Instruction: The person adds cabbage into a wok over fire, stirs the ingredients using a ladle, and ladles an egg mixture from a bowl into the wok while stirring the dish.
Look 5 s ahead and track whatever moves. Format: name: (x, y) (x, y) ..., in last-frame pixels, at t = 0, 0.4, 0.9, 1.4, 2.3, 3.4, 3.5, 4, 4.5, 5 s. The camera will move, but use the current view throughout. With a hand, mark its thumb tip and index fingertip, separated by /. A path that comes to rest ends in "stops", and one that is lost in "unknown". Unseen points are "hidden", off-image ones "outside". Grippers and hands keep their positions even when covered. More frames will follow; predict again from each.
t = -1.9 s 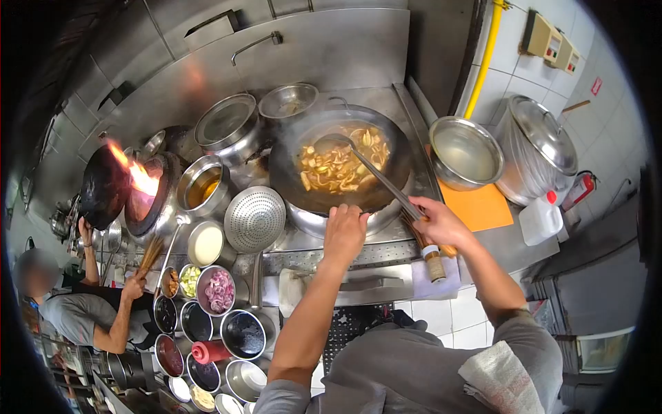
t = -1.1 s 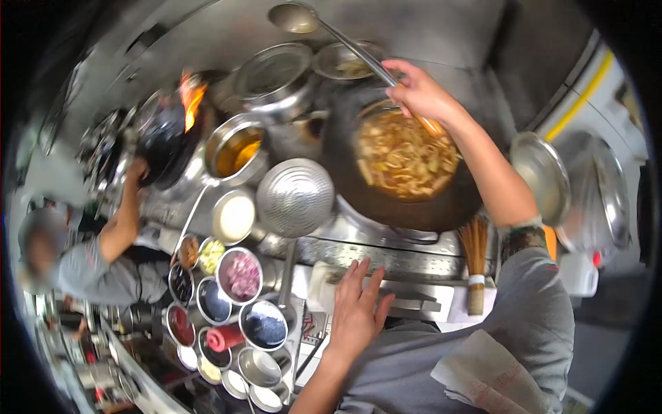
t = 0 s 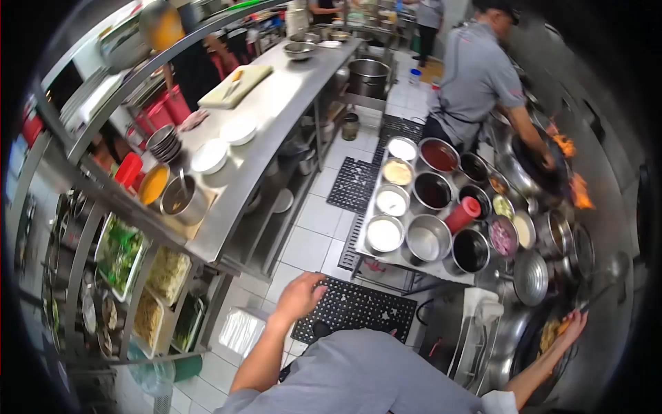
long steel ladle with wooden handle: (592, 300) (517, 210) (207, 152) (178, 166) (177, 161) (156, 128) (156, 135) (160, 152) (163, 152) (161, 143)
left hand: (325, 287)/(323, 278) (237, 263)/(233, 252) (165, 221)/(150, 211) (139, 199)/(129, 208) (139, 204)/(133, 212) stops
right hand: (577, 309)/(580, 306) (495, 246)/(494, 218) (220, 168)/(215, 165) (193, 167)/(184, 160) (191, 157)/(188, 160) (164, 119)/(161, 122) (164, 126)/(164, 126) (166, 152)/(164, 154) (169, 152)/(169, 153) (168, 135)/(169, 135)

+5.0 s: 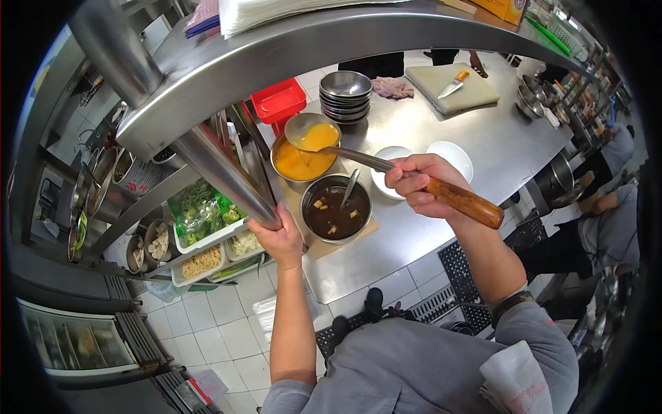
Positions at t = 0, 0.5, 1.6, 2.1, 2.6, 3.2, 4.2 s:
left hand: (281, 203)/(264, 210) (281, 204)/(263, 207) (394, 407)/(405, 396) outside outside outside (408, 406)/(406, 402)
right hand: (399, 164)/(402, 167) (381, 170)/(380, 170) unknown

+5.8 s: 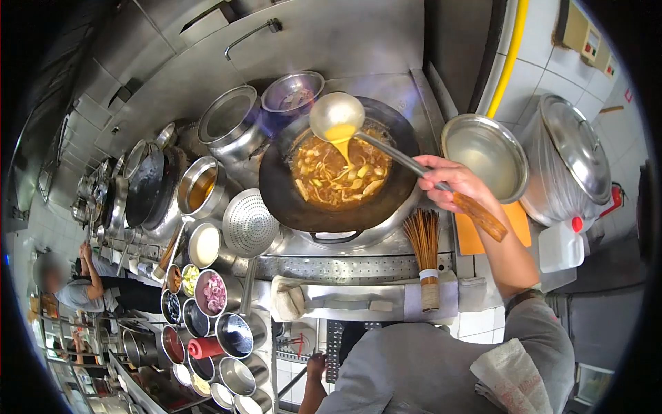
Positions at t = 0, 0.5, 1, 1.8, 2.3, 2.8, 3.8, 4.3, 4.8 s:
long steel ladle with wooden handle: (403, 160) (430, 146) (398, 177) (429, 143) (401, 163) (405, 157) (468, 128) (488, 144) (479, 247)
left hand: (327, 358)/(326, 354) (322, 362)/(321, 358) (320, 353)/(319, 348) (327, 362)/(329, 363) (329, 357)/(326, 351) (334, 369)/(336, 370) (335, 357)/(330, 355) (336, 372)/(333, 371) (353, 410)/(357, 410)
right hand: (428, 175)/(414, 162) (448, 173)/(437, 150) (425, 198)/(407, 185) (450, 169)/(440, 146) (420, 181)/(405, 164) (425, 175)/(414, 155) (497, 167)/(489, 144) (517, 175)/(506, 154) (379, 345)/(368, 333)

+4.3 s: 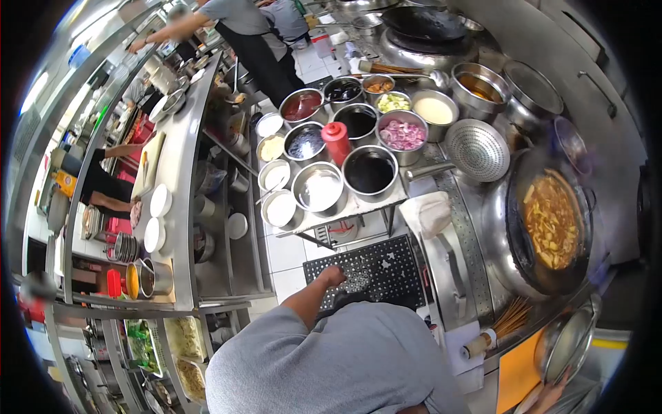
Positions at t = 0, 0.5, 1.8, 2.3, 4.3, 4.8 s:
long steel ladle with wooden handle: (581, 347) (563, 366) (592, 255) (497, 92) (556, 272) (586, 342)
left hand: (344, 281)/(341, 277) (297, 307)/(297, 311) (412, 279)/(411, 270) (413, 281)/(417, 277) unknown
right hand: (555, 381)/(570, 366) (454, 329)/(462, 314) (568, 311)/(576, 294) (498, 136)/(506, 125) (505, 344)/(526, 332) (544, 387)/(565, 375)

